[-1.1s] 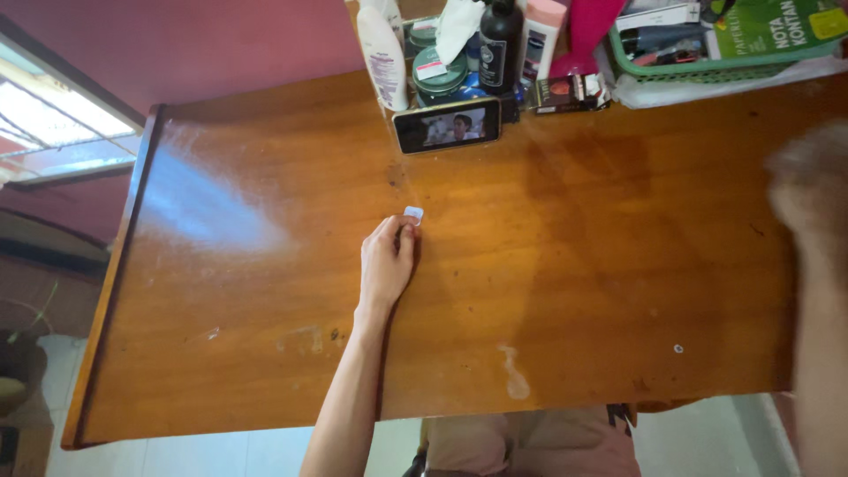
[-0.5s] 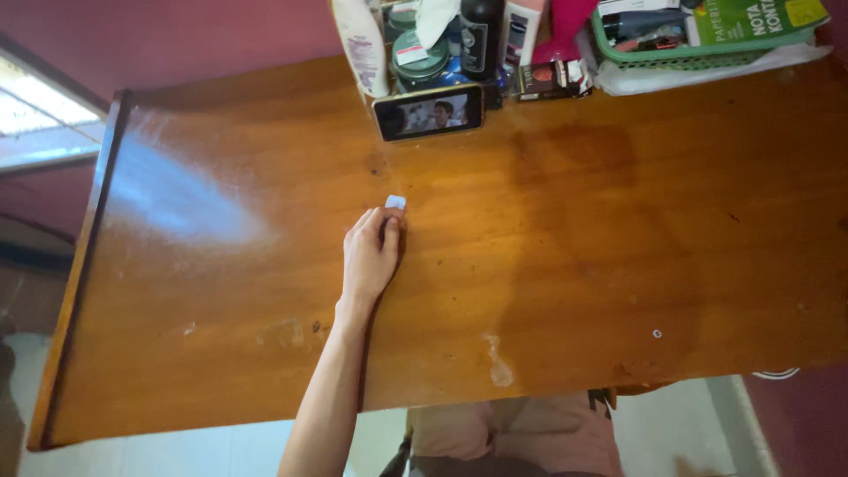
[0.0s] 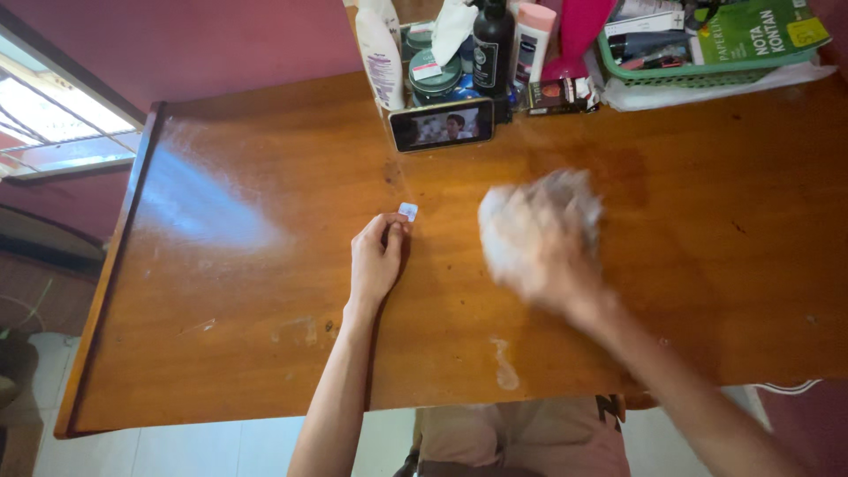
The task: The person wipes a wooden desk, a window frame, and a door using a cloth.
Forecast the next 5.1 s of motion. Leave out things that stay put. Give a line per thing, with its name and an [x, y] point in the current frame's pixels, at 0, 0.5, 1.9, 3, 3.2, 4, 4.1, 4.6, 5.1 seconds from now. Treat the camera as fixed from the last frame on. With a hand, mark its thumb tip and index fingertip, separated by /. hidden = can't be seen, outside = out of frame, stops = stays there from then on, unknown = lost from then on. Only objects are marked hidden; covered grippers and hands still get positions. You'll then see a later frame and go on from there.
grey striped cloth: [539, 228] [780, 217] [593, 212] [99, 348] [135, 216] [118, 276] [99, 324] [391, 334] [146, 209]
left hand: [397, 224]/[404, 218] [404, 219]/[409, 218] [324, 285]/[333, 281] [136, 328]/[83, 329] [167, 214]/[118, 203] [137, 291]/[93, 274] [125, 338]/[72, 329] [400, 371]/[378, 325] [180, 205]/[142, 194]
right hand: [512, 271]/[506, 228] [749, 232]/[785, 201] [544, 261]/[544, 228] [331, 247]/[310, 227] [339, 252]/[324, 230] [360, 254]/[349, 233] [384, 260]/[372, 240] [427, 259]/[420, 246] [418, 268]/[412, 244]

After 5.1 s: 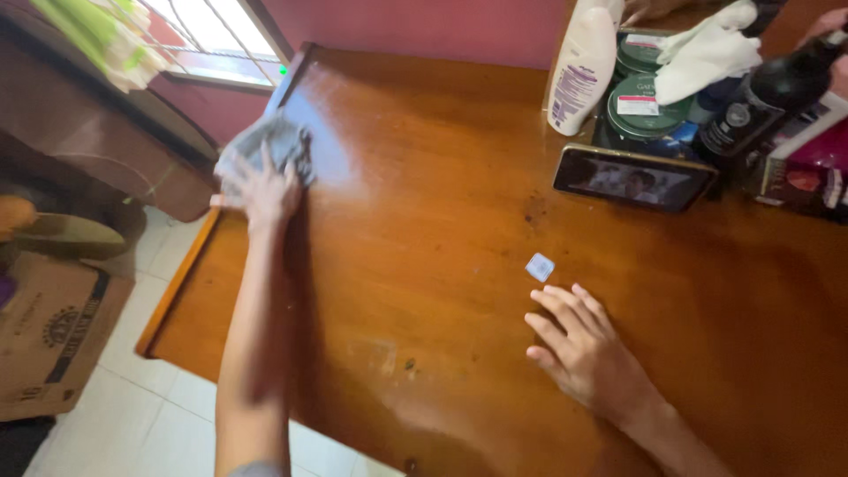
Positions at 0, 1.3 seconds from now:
grey striped cloth: [266, 156] [554, 418]
left hand: [297, 163]/[267, 139] [546, 448]/[556, 391]
right hand: [529, 349]/[531, 316] [593, 348]/[585, 331]

